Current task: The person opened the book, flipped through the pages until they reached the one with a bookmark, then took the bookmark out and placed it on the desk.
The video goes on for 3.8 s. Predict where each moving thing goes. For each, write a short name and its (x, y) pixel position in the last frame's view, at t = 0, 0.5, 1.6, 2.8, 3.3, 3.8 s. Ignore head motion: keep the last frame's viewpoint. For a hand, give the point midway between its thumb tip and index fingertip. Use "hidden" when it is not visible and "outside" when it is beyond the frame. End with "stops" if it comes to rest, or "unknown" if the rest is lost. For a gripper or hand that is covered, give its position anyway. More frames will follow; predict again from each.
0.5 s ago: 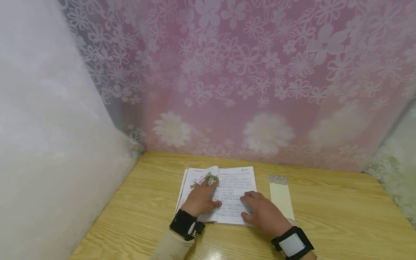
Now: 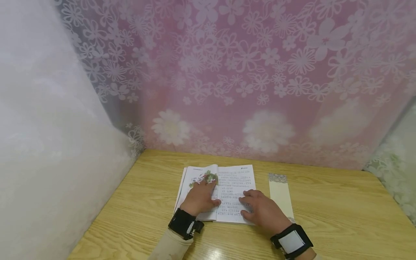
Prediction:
paperback book with green cover: (217, 194) (217, 194) (217, 195) (217, 195) (227, 195) (237, 200)
left hand: (221, 191) (221, 191) (219, 193) (185, 205) (217, 187) (252, 210)
right hand: (243, 207) (243, 207) (242, 211) (242, 211) (242, 211) (267, 194)

